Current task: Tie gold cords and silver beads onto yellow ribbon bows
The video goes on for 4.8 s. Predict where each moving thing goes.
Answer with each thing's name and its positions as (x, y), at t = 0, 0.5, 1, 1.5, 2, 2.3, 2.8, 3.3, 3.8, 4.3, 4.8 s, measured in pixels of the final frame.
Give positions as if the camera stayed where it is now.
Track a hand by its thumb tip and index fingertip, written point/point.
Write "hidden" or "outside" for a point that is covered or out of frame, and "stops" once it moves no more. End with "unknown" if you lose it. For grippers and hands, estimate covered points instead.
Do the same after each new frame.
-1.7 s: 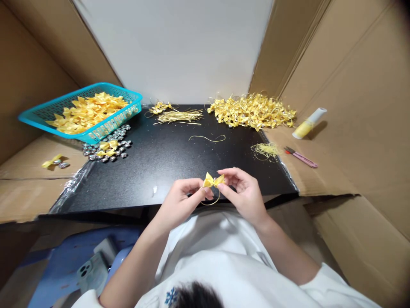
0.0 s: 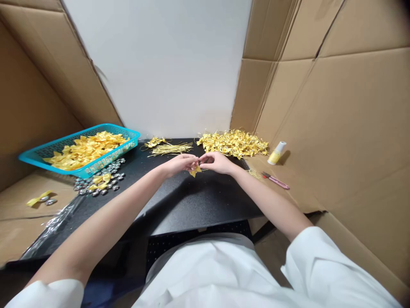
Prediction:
thin gold cord: (195, 170) (195, 170) (195, 170) (187, 169) (180, 173) (178, 167) (187, 170) (194, 176) (188, 171) (190, 175) (187, 178)
left hand: (200, 159)/(196, 166) (184, 156)/(183, 156) (189, 169)/(190, 163) (172, 161)/(173, 159) (169, 162)/(171, 162) (179, 166)/(180, 165) (194, 166)/(194, 170) (195, 171)/(192, 176) (190, 162)/(192, 162) (194, 169)/(194, 169) (193, 167)/(193, 168)
right hand: (201, 167)/(199, 164) (217, 130)/(217, 128) (212, 150)/(211, 147) (199, 170)/(201, 171) (181, 172)/(183, 171) (181, 165)/(185, 167) (189, 160)/(190, 163) (192, 168)/(193, 168) (191, 167)/(193, 170) (192, 166)/(193, 168) (193, 173)/(189, 169)

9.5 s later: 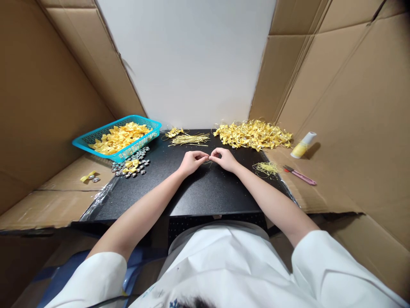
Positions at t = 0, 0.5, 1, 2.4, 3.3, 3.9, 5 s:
left hand: (209, 158)/(209, 158) (208, 156)/(206, 160) (210, 158)/(206, 161) (209, 155)/(204, 154) (202, 158)/(202, 153) (210, 156)/(206, 159) (208, 152)/(203, 158)

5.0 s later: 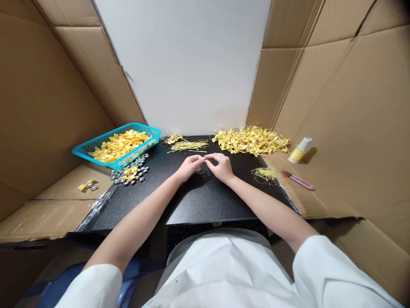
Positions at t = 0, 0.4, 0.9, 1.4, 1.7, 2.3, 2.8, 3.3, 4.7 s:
right hand: (206, 161)/(204, 161) (209, 163)/(205, 163) (204, 167)/(204, 159) (206, 164)/(209, 159) stops

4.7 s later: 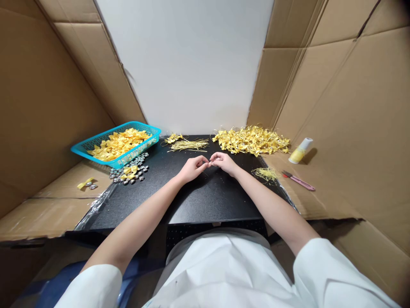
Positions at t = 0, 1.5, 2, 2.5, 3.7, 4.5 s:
right hand: (211, 164)/(211, 160) (211, 161)/(210, 162) (210, 162)/(209, 164) (213, 158)/(212, 159) (216, 158)/(215, 158) (216, 153)/(215, 156)

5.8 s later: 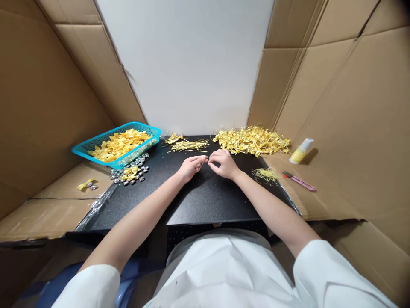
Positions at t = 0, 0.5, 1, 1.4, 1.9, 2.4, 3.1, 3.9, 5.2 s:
thin gold cord: (204, 164) (201, 169) (207, 168) (202, 170) (201, 172) (201, 173) stops
left hand: (206, 158)/(207, 158) (207, 161)/(201, 157) (211, 165)/(204, 161) stops

